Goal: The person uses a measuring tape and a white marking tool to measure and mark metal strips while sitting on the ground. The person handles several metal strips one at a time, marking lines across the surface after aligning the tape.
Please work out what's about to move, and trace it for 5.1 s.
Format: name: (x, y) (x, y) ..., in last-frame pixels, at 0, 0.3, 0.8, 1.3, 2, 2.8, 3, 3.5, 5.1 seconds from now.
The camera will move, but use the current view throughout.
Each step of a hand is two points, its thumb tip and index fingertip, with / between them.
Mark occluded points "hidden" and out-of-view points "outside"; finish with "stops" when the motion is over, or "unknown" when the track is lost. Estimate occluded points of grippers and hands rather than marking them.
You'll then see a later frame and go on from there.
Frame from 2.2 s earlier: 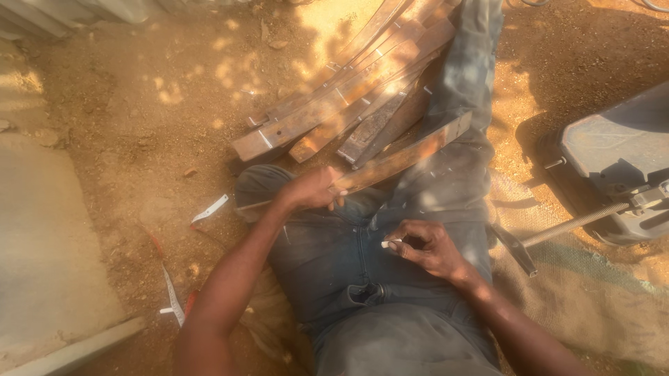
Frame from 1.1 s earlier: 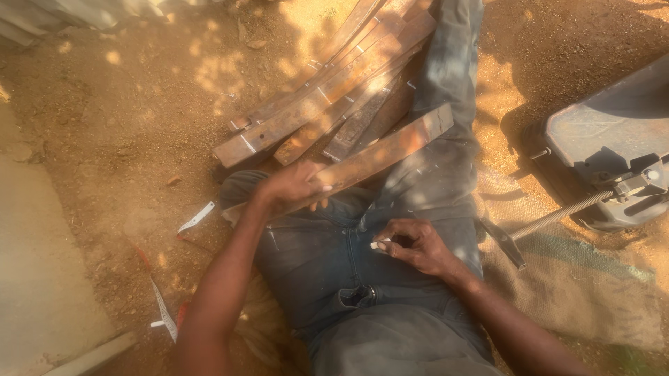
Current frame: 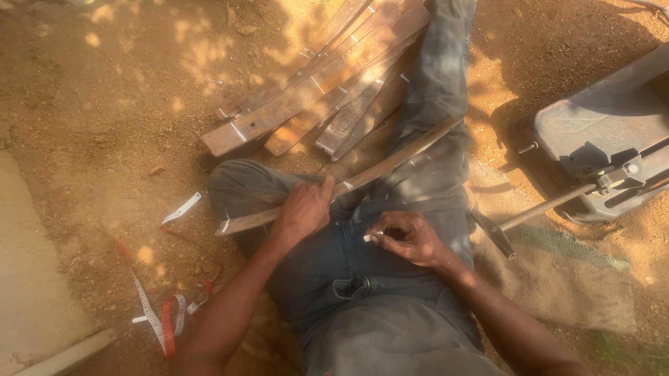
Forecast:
white chalk piece: (370, 238) (369, 236) (369, 234) (373, 232) (388, 208) (445, 132) (434, 141) (405, 166) hidden
left hand: (322, 199)/(325, 192) (324, 201)/(325, 189) (329, 211)/(325, 185) (334, 209)/(328, 183) (338, 208)/(330, 183) (337, 213)/(330, 189) (338, 210)/(331, 186) (366, 191)/(340, 181) (148, 244)/(134, 243)
right hand: (375, 238)/(370, 233) (373, 238)/(370, 233) (375, 236)/(370, 230) (379, 235)/(374, 230) (396, 212)/(394, 209) (447, 128)/(448, 126) (472, 157)/(476, 162) (412, 170)/(407, 162) unknown

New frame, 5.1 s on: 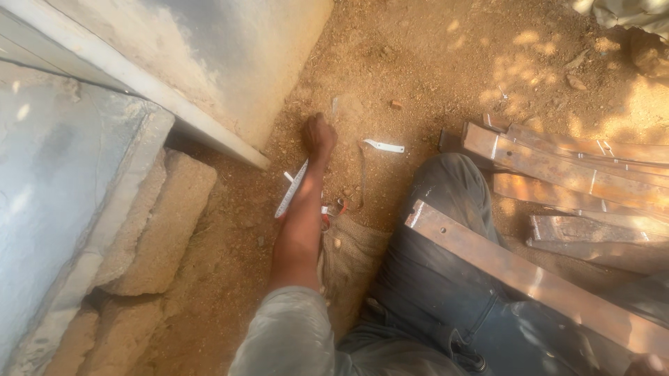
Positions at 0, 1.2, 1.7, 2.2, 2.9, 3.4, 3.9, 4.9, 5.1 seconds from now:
white chalk piece: hidden hidden hidden hidden hidden (617, 284) (548, 254) (583, 309) (611, 331)
red and white measuring tape: (295, 188) (478, 256) (507, 253) (504, 250) (515, 245) (519, 247) (517, 248) (459, 269) (364, 197)
left hand: (330, 127)/(323, 117) (469, 258)/(478, 247) (417, 214)/(412, 209) (413, 206)/(409, 203) (405, 201)/(407, 201) (406, 201)/(405, 202) (404, 203)/(404, 203) (361, 230)/(361, 229) (275, 172)/(271, 176)

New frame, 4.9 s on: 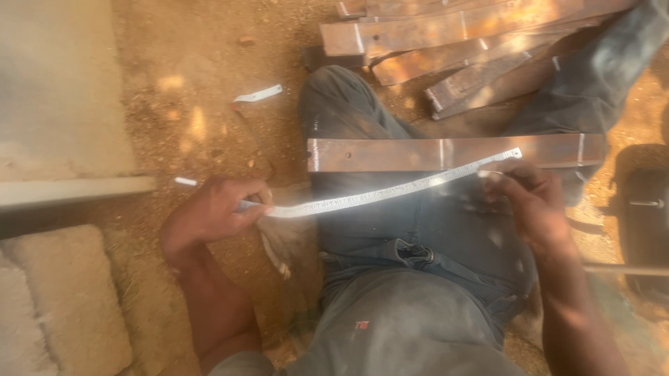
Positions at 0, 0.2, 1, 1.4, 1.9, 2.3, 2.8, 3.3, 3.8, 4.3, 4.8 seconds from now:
rusty chalk-marked metal strip: (450, 154) (450, 154) (456, 151) (454, 152) (453, 121) (461, 28) (457, 7) outside stops
white chalk piece: (486, 174) (513, 183) (508, 167) (505, 167) (509, 187) (493, 186) (503, 171) (513, 159) (463, 174) (410, 146) (212, 145)
red and white measuring tape: (345, 202) (249, 170) (214, 187) stops
left hand: (260, 203)/(262, 203) (153, 187)/(152, 192) (442, 175)/(436, 128) (436, 173)/(438, 130) (425, 125)/(433, 99) (438, 44)/(437, 14) (437, 58)/(430, 16) (503, 136)/(508, 127) (450, 177)/(454, 166) (409, 149)/(410, 140) (215, 145)/(212, 146)
right hand: (493, 175)/(487, 170) (514, 167)/(506, 169) (517, 172)/(505, 168) (516, 170)/(510, 166) (525, 187)/(528, 177) (500, 188)/(503, 177) (510, 175)/(508, 164) (522, 168)/(518, 163) (484, 189)/(490, 181) (452, 183)/(458, 169) (463, 187)/(461, 185)

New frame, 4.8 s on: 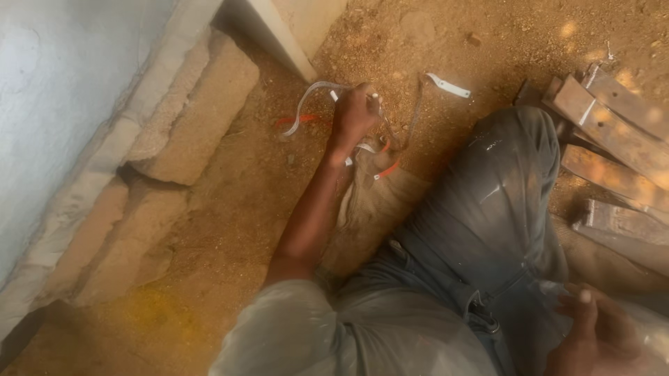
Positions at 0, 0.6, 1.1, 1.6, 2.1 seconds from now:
white chalk piece: (374, 97) (372, 108) (371, 117) stops
left hand: (379, 99)/(374, 98) (387, 97)/(385, 96) (443, 132)/(432, 114) (433, 147)/(429, 133) (446, 130)/(440, 121)
right hand: (583, 297)/(579, 294) outside outside outside unknown

